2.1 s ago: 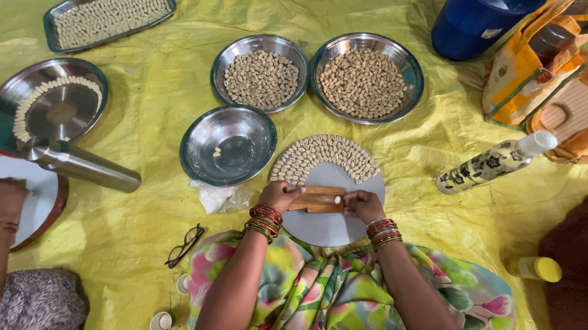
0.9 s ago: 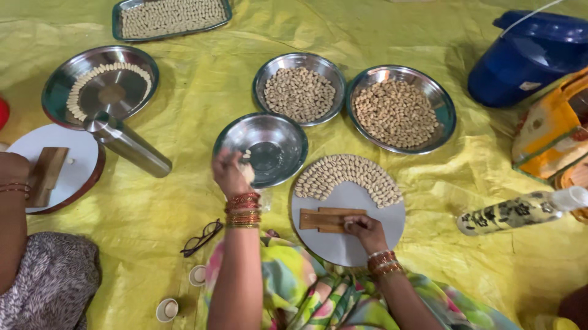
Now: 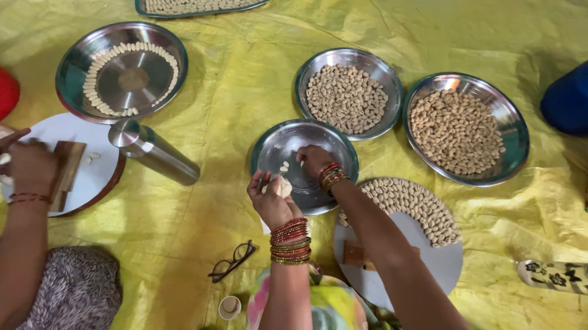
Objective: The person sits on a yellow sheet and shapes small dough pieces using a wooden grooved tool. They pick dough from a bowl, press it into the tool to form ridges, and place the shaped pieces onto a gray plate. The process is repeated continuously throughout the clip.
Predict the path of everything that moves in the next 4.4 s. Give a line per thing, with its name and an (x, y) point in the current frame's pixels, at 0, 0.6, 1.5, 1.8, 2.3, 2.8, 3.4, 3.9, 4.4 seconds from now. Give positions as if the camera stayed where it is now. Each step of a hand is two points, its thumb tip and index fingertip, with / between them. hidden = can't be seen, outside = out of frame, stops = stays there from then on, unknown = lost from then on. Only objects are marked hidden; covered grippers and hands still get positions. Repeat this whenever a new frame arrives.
large dough ball: (281, 187) (281, 187) (388, 240) (400, 260) (395, 270) (370, 251) (369, 257) (373, 259) (379, 260)
small dough piece: hidden hidden hidden hidden hidden (475, 252) (425, 249) (407, 256) (414, 261)
left hand: (276, 176)/(258, 171) (278, 178)/(260, 170) (391, 226)/(386, 211) (409, 248)/(410, 241) (409, 261)/(404, 267) (382, 244)/(380, 244) (390, 243)/(385, 242) (395, 248)/(393, 251) (399, 253)/(396, 254)
right hand: (304, 162)/(299, 160) (301, 157)/(294, 149) (410, 276)/(414, 257) (419, 278)/(419, 260) (432, 281)/(432, 274) (476, 252)/(474, 247) (430, 250)/(427, 245) (415, 265)/(413, 254) (412, 266)/(414, 258)

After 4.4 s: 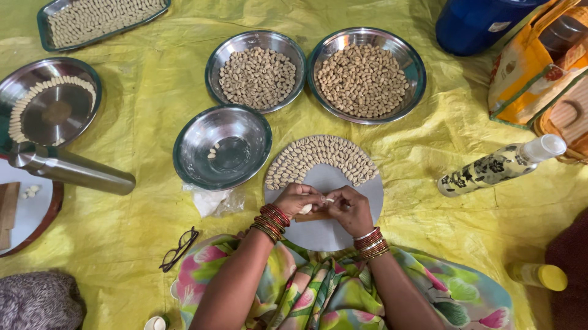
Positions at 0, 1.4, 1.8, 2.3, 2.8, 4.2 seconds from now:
grooved wooden board: (312, 215) (311, 206) (312, 198) stops
large dough ball: (306, 209) hidden hidden (290, 213) stops
small dough piece: (330, 200) (338, 200) (338, 199) (342, 195) (332, 198) (335, 201)
left hand: (321, 199)/(321, 200) (296, 208)/(276, 202) (297, 200)/(277, 196) (312, 192)/(307, 198) (310, 193)/(305, 198) (307, 195)/(300, 198)
right hand: (329, 205)/(329, 197) (338, 194)/(336, 196) (339, 197)/(337, 196) (343, 194)/(340, 193) (335, 197)/(333, 194) (341, 200)/(340, 198)

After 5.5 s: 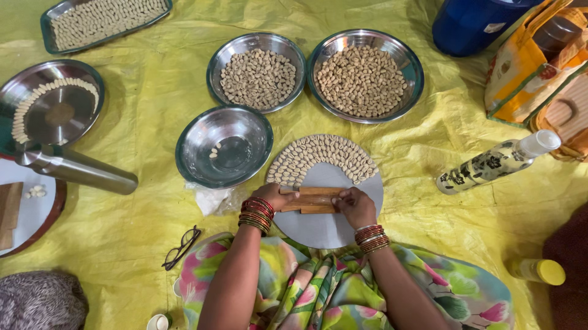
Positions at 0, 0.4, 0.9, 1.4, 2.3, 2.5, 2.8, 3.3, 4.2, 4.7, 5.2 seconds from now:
grooved wooden board: (311, 199) (309, 204) (314, 212) stops
large dough ball: hidden hidden (239, 170) (194, 160) (190, 163) (194, 164) (220, 156) (324, 188) (317, 202) (310, 200) (295, 196)
small dough piece: (334, 201) (337, 201) (307, 179) (225, 139) stops
small dough piece: hidden hidden hidden hidden hidden hidden hidden hidden hidden (333, 185) (347, 178)
left hand: (300, 197)/(279, 196) (294, 202)/(276, 199) (237, 144)/(238, 146) (180, 153)/(172, 153) (176, 155)/(170, 155) (179, 156)/(173, 157) (217, 150)/(207, 142) (324, 176)/(328, 172) (325, 191)/(331, 198) (318, 191)/(319, 195) (302, 187)/(307, 185)
right hand: (335, 201)/(342, 198) (334, 206)/(340, 200) (311, 185)/(316, 180) (227, 140)/(228, 138) (226, 139)/(224, 140) (229, 137)/(221, 136) (249, 154)/(242, 147) (331, 203)/(333, 184) (335, 194)/(325, 187) (338, 188)/(334, 181) (352, 179)/(349, 177)

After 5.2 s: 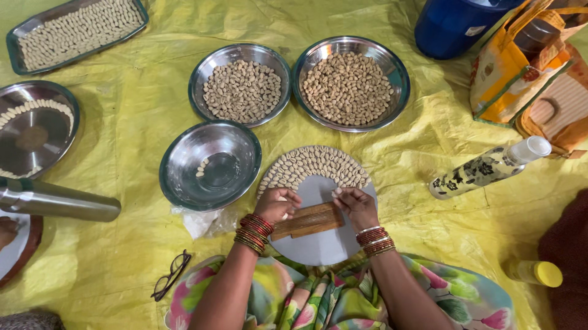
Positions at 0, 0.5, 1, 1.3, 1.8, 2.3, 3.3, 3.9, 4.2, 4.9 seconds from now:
grooved wooden board: (305, 221) (306, 221) (305, 220) (304, 220) (305, 214) (301, 216) (306, 209) stops
large dough ball: (286, 215) hidden hidden hidden (270, 224) hidden hidden hidden hidden hidden
small dough piece: (338, 192) (336, 196) (332, 204) (330, 204) (329, 203) (327, 206) (320, 210) (319, 211) (323, 210) (327, 209)
left hand: (293, 205)/(297, 202) (284, 218)/(272, 215) (280, 216)/(267, 214) (285, 218)/(269, 212) (294, 206)/(283, 212) (272, 213)/(260, 210) (303, 205)/(294, 209) (301, 205)/(291, 208) stops
right hand: (344, 193)/(340, 191) (338, 194)/(334, 197) (332, 203)/(328, 202) (330, 203)/(328, 202) (332, 203)/(331, 201) (328, 205)/(329, 204) (323, 210)/(320, 207) (323, 209)/(323, 206) (327, 207)/(326, 206) (334, 208)/(332, 206)

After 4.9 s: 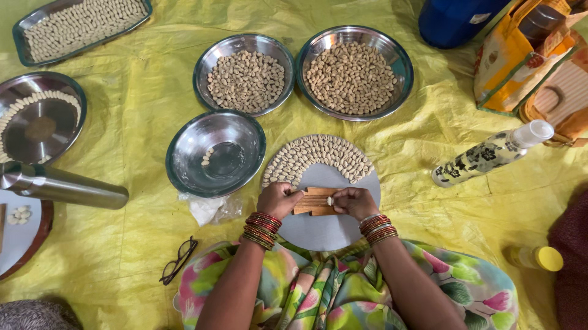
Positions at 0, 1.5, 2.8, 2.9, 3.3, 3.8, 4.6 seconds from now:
grooved wooden board: (313, 200) (307, 208) (317, 216) stops
large dough ball: hidden hidden (184, 175) (189, 174) (292, 167) (303, 182) (320, 205)
small dough piece: (330, 201) (327, 206) (219, 148) stops
left hand: (304, 194)/(292, 200) (290, 196)/(274, 197) (176, 168)/(164, 168) (180, 166)/(169, 164) (288, 155)/(282, 146) (344, 198)/(350, 195) (328, 194)/(328, 201)
right hand: (337, 199)/(335, 198) (326, 208)/(328, 202) (223, 145)/(222, 144) (227, 144)/(223, 141) (295, 187)/(293, 163) (344, 205)/(341, 199) (337, 196)/(331, 193)

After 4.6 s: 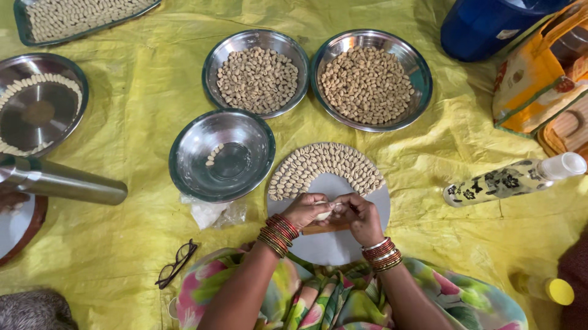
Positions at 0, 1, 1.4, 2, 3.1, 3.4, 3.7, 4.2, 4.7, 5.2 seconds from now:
grooved wooden board: (323, 227) (323, 227) (323, 227) (316, 217) (323, 216) (320, 214) (319, 215) (314, 217) stops
large dough ball: (323, 215) (293, 207) hidden hidden (295, 204) (294, 201) (293, 200) stops
small dough piece: hidden (356, 195) (359, 192) (346, 198) (345, 198) (345, 198) (341, 200) (327, 213) stops
left hand: (332, 204)/(332, 211) (295, 194)/(304, 193) (302, 201)/(299, 207) (298, 215)/(283, 201) (317, 212)/(309, 199) (311, 208)/(307, 200) (311, 207)/(306, 202) (309, 208)/(305, 204) (305, 207)/(301, 203) (304, 207)/(299, 202)
right hand: (341, 208)/(336, 204) (360, 196)/(359, 194) (359, 193)/(355, 194) (347, 198)/(342, 205) (348, 197)/(346, 198) (347, 197)/(343, 196) (343, 202)/(339, 201) (329, 214)/(327, 210) (331, 214)/(330, 208) (336, 213)/(335, 208)

